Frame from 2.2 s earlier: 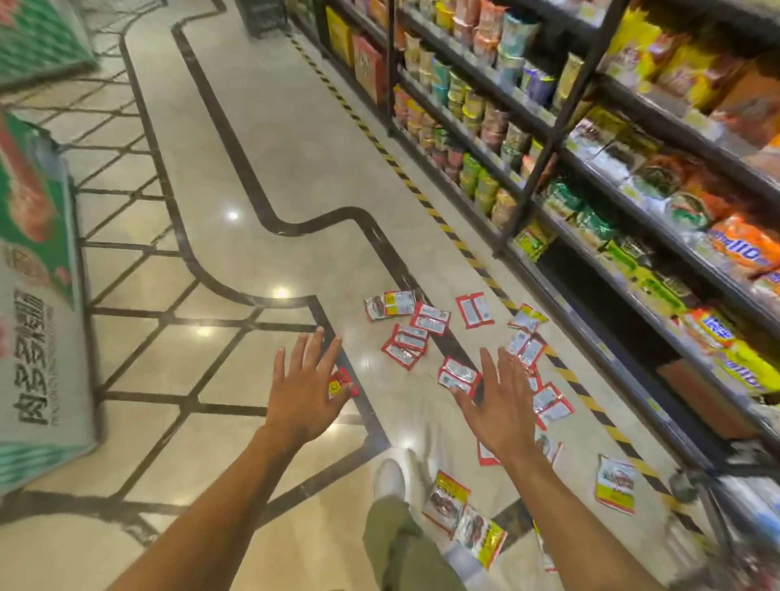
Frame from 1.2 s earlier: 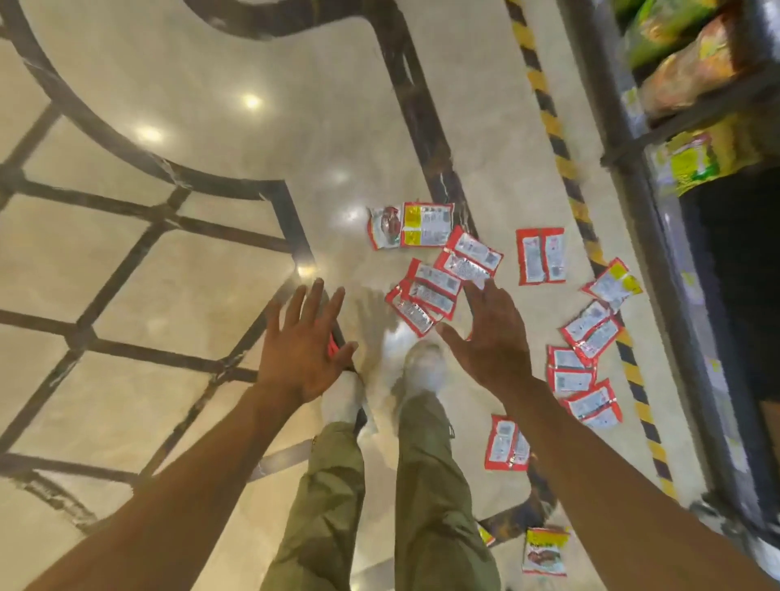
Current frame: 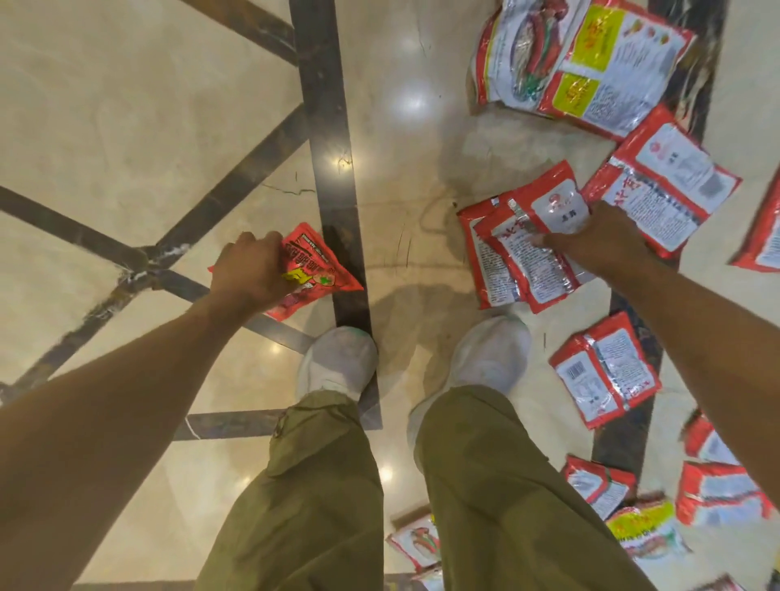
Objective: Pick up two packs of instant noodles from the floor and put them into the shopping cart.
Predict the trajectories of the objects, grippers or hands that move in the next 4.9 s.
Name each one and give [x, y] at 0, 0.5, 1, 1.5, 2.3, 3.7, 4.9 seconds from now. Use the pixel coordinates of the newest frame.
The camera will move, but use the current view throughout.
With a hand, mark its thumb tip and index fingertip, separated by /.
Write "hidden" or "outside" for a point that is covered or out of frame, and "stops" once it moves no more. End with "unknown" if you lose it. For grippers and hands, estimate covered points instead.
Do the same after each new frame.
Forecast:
red noodle pack with yellow cartoon: [299, 271] [292, 226] hidden hidden hidden outside outside
red and white noodle pack: [542, 238] outside hidden hidden hidden outside outside
left hand: [302, 281]/[274, 256] [270, 274]/[294, 144] unknown
right hand: [525, 234]/[556, 221] outside unknown

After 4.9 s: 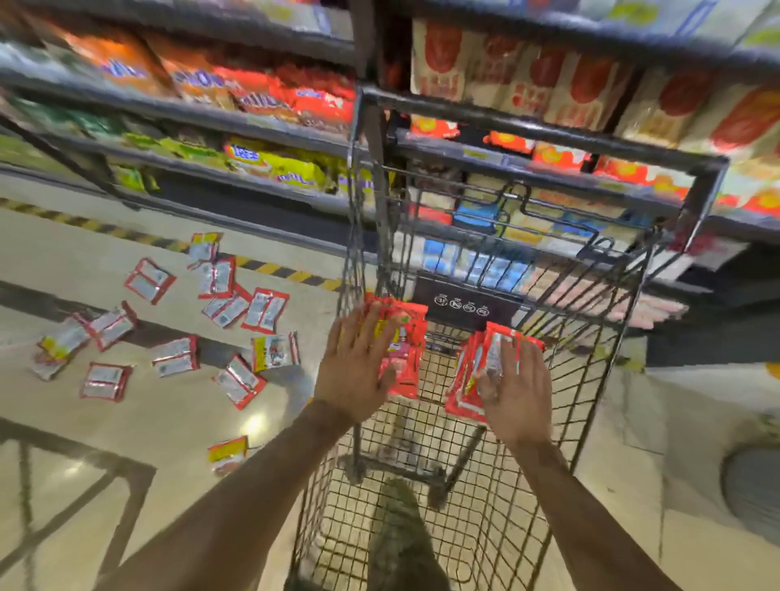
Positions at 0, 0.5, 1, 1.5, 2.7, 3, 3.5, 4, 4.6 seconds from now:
red and white noodle pack: [106, 381] [106, 381] [106, 381] [106, 381] [106, 381] [112, 381] [101, 384] outside outside
red and white noodle pack: [175, 356] [175, 356] [175, 356] [175, 356] [175, 356] [173, 358] [167, 369] [27, 369] outside
left hand: [392, 362]/[390, 320] outside outside outside [82, 383]/[84, 357] [100, 391]/[107, 365] [94, 382]/[96, 370] outside outside
right hand: [486, 369]/[509, 343] [68, 579]/[163, 452] outside outside [109, 362]/[125, 339] [159, 363]/[160, 339] [155, 361]/[160, 358] outside/[1, 357] outside

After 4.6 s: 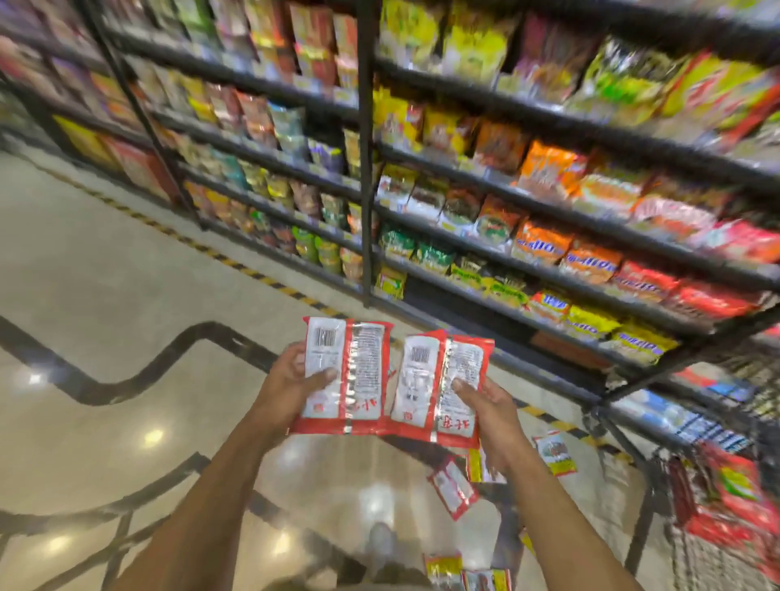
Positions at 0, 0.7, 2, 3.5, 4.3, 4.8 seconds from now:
red and white noodle pack: [345, 375] [430, 566] outside [756, 482] [749, 482] [749, 482]
red and white noodle pack: [439, 388] outside outside outside outside outside
left hand: [337, 376]/[325, 356] [412, 571]/[412, 507] outside [773, 478]/[740, 453] outside outside
right hand: [450, 388]/[451, 379] outside outside outside outside outside

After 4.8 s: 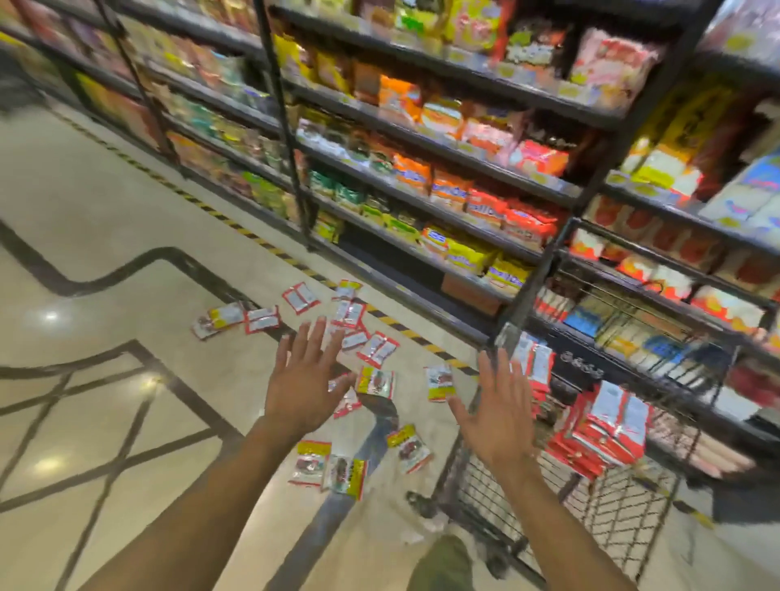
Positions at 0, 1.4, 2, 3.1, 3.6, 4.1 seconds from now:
yellow and white noodle pack: [310, 464] [310, 464] [309, 459] [274, 387] [309, 325] [468, 377]
yellow and white noodle pack: [346, 476] [346, 476] [337, 471] [341, 419] [387, 363] [555, 437]
left hand: [352, 373]/[338, 331] [309, 408]/[305, 386] [308, 461]/[293, 450] [275, 378]/[275, 382] [299, 327]/[307, 312] [464, 373]/[468, 358]
right hand: [450, 391]/[484, 356] [332, 420]/[350, 399] [331, 472]/[343, 450] [341, 415]/[349, 401] [391, 368]/[409, 349] [566, 433]/[587, 421]

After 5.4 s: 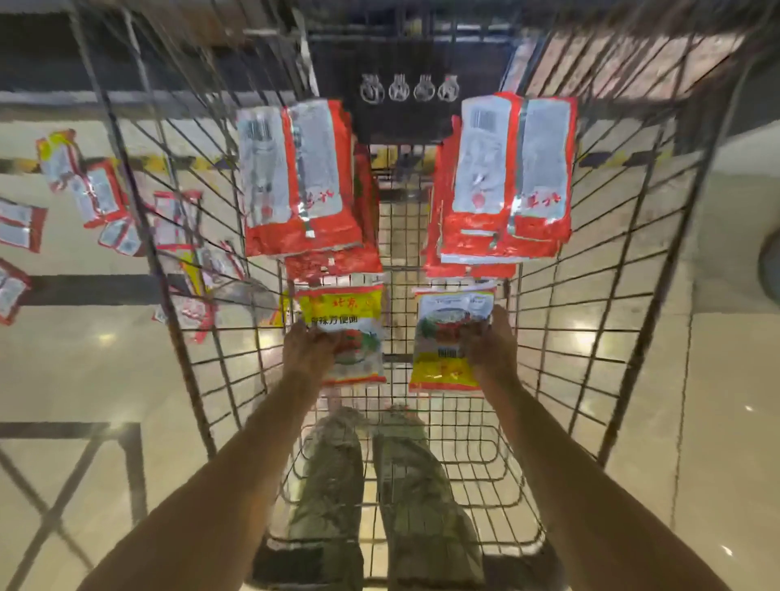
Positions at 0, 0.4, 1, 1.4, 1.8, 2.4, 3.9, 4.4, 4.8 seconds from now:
red and white noodle pack: [189, 314] [189, 314] [189, 314] [189, 314] [189, 314] [189, 314] [183, 312] [168, 313] outside
yellow and white noodle pack: [297, 312] [297, 312] [297, 312] [297, 312] [297, 312] [297, 312] [291, 311] [268, 314] [114, 327]
left hand: [336, 347]/[333, 337] [331, 321]/[306, 289] [1, 564]/outside unknown
right hand: [465, 331]/[473, 311] [478, 313]/[486, 294] [273, 498]/[355, 329] unknown

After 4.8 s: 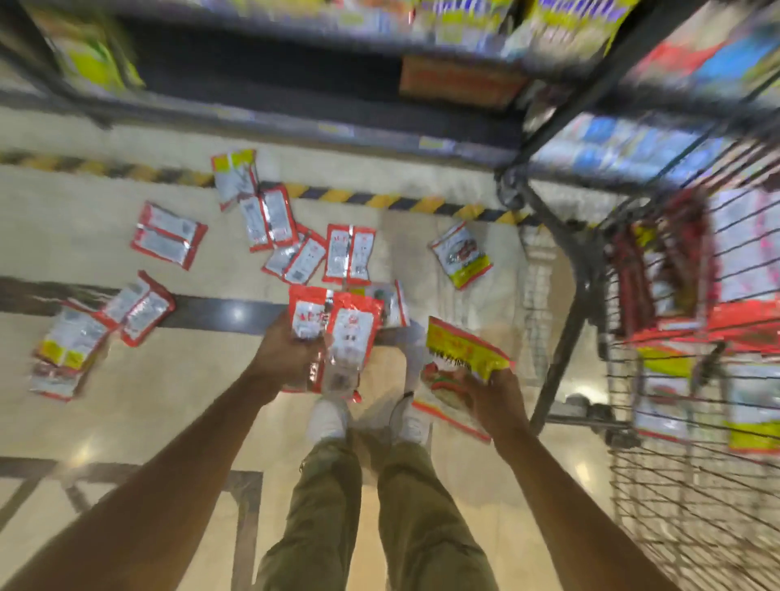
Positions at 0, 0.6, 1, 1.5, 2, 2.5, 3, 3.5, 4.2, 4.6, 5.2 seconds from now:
red and white noodle pack: [330, 341] hidden hidden hidden outside outside [696, 391] outside hidden hidden hidden
yellow and white noodle pack: [461, 378] hidden hidden hidden hidden outside outside outside hidden hidden hidden

